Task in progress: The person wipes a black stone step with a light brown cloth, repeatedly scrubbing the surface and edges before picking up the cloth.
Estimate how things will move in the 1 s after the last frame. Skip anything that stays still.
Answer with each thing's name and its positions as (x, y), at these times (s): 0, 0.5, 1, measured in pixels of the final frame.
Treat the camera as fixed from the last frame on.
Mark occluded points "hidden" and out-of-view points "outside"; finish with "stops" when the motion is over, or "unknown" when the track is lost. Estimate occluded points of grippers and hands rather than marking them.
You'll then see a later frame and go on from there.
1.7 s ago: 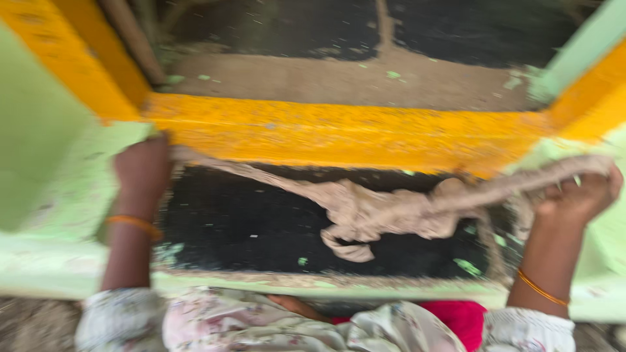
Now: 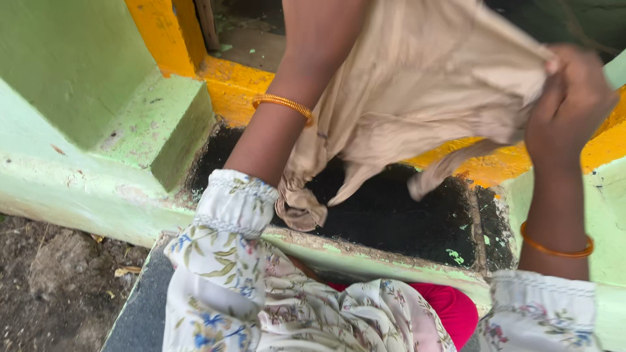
light brown cloth: (416, 83) (453, 101) (440, 100)

